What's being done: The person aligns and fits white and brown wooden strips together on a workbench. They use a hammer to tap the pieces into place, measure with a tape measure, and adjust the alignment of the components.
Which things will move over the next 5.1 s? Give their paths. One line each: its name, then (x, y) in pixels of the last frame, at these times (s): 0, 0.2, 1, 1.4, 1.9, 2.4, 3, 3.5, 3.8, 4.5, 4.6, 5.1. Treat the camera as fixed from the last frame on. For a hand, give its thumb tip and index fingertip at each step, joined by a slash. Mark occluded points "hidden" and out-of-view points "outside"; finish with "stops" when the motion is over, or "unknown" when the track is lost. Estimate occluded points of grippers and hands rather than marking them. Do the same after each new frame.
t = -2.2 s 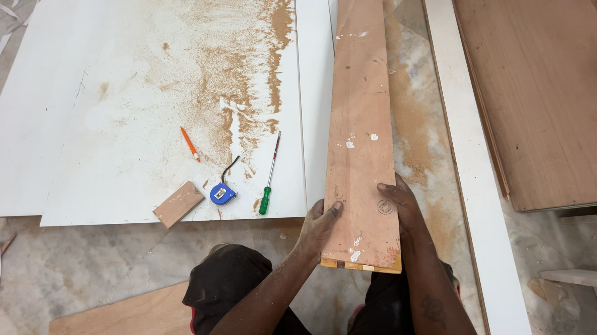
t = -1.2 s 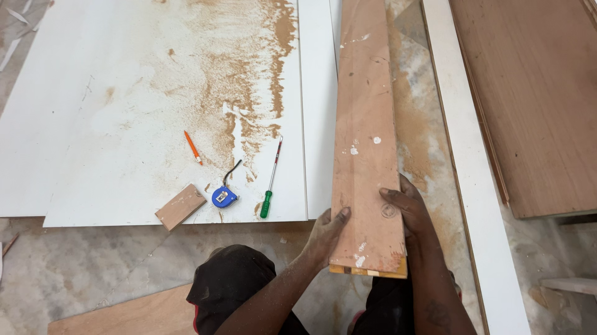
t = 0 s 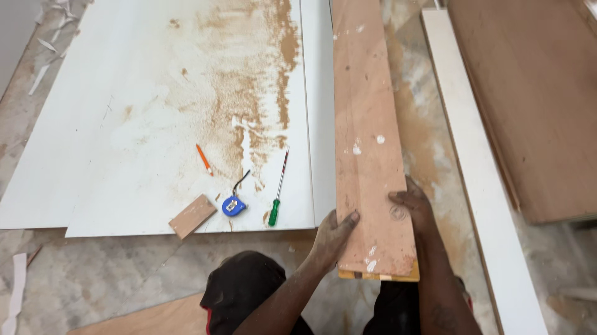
long brown plywood strip: (368, 137) (371, 135) (342, 141) (310, 159) (305, 186) (301, 196) (301, 200) (299, 203) stops
left hand: (356, 210)/(355, 210) (355, 215)/(357, 215) (331, 211)/(350, 219) (304, 214)/(328, 220) (299, 225)/(294, 228) (303, 230)/(285, 235) (303, 227)/(288, 230) (300, 226)/(283, 228) (302, 226)/(283, 227) (304, 227)/(283, 223) stops
right hand: (392, 192)/(385, 174) (392, 193)/(387, 172) (350, 199)/(338, 199) (329, 208)/(328, 212) (338, 207)/(341, 205) (337, 250)/(337, 254) (324, 254)/(323, 257) (317, 258)/(317, 261) (318, 255)/(323, 258) (321, 253)/(322, 258) (321, 254)/(321, 258) (326, 259)/(324, 256)

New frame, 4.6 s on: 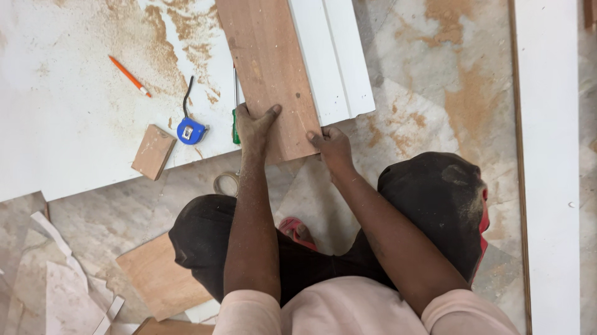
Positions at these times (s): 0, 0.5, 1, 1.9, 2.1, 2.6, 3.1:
long brown plywood strip: (269, 79) (269, 79) (271, 78) outside outside outside outside
long white laminated strip: (550, 163) (550, 163) (550, 163) (550, 163) (550, 163) outside outside
left hand: (278, 107)/(255, 105) (274, 106)/(253, 103) (277, 107)/(255, 105) (289, 117)/(260, 119) (293, 114)/(260, 120) (290, 107)/(263, 118) (293, 98)/(265, 110)
right hand: (309, 135)/(311, 135) (315, 140)/(315, 133) (318, 137)/(318, 135) (526, 159)/(565, 135) (517, 214)/(568, 202) (529, 202)/outside (518, 202)/(527, 198)

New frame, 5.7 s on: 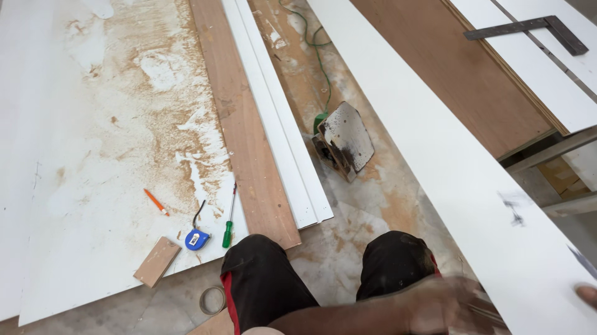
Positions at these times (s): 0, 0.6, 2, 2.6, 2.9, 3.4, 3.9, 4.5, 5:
long brown plywood strip: (241, 116) (241, 116) (241, 116) (241, 116) (241, 116) (267, 172) (270, 181) (303, 164) (280, 175)
long white laminated strip: hidden (300, 157) (215, 185) (189, 202) (177, 205) (178, 216) (219, 200) (219, 206) (225, 209)
green-handled screwdriver: (230, 219) (230, 219) (230, 219) (230, 219) (230, 219) (230, 219) (230, 219) (230, 219) (216, 240)
left hand: (472, 277)/(489, 292) (276, 250)/(287, 247) outside outside outside (174, 288)/(168, 290) (223, 240)/(213, 246) (224, 250)/(218, 253) (224, 256)/(223, 251)

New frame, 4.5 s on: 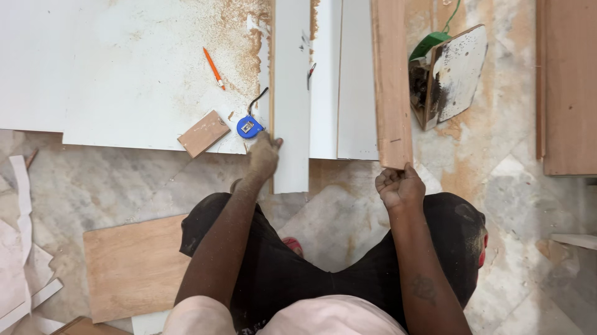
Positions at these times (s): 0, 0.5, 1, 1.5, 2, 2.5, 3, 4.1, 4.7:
long brown plywood strip: (392, 82) (358, 82) (355, 86) (353, 96) (347, 112) (333, 114) (344, 119) (341, 121) (340, 122)
long white laminated strip: (292, 91) (301, 97) (301, 97) (298, 111) (298, 122) (290, 113) stops
green-handled screwdriver: (311, 74) (276, 127) (170, 98) (59, 68) stops
left hand: (278, 141)/(270, 141) (278, 147)/(277, 142) (227, 109)/(224, 104) (296, 185)/(295, 187) (295, 182)/(300, 187) (314, 185)/(294, 148) (323, 178)/(290, 137) (317, 182)/(287, 140) (316, 184)/(286, 143)
right hand: (408, 165)/(395, 164) (365, 165)/(354, 164) (362, 165)/(352, 166) (368, 169)/(355, 168) (364, 167)/(352, 169) (339, 177)/(334, 181) (365, 172)/(364, 167) (344, 178)/(347, 177) (341, 177)/(342, 177)

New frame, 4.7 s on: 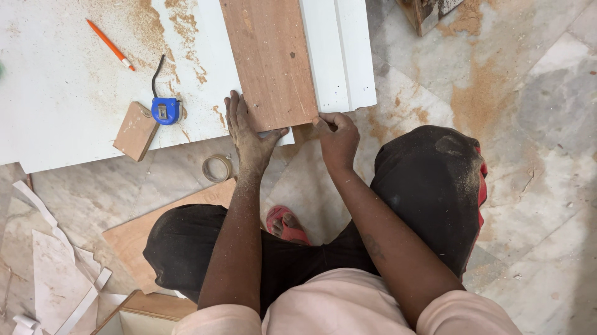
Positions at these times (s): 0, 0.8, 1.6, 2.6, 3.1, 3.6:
long brown plywood strip: (271, 62) (270, 57) (272, 57) (271, 22) (287, 0) outside
left hand: (291, 132)/(240, 95) (291, 131)/(240, 94) (293, 129)/(241, 93) (232, 122)/(207, 88) (170, 122)/(133, 108) (213, 114)/(182, 75)
right hand: (316, 119)/(320, 118) (315, 117)/(320, 116) (317, 116)/(320, 115) (320, 117)/(329, 116) (333, 116)/(340, 112) (340, 114)/(348, 110)

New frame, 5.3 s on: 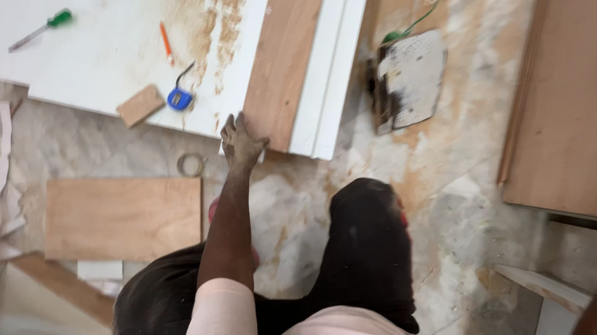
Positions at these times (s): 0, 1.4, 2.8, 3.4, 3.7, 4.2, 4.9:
long brown plywood strip: (282, 73) (275, 98) (274, 89) (275, 90) (275, 92) (274, 93) (264, 94)
left hand: (267, 141)/(241, 116) (262, 140)/(239, 124) (260, 139)/(237, 122) (260, 139)/(237, 123) (259, 138)/(237, 122) (260, 137)/(238, 120) (239, 130)/(224, 116)
right hand: (543, 149)/(562, 140) (298, 134)/(294, 131) (329, 121)/(327, 119) (328, 123)/(325, 121) (327, 122)/(325, 121) (306, 124)/(302, 117) (297, 117)/(295, 108)

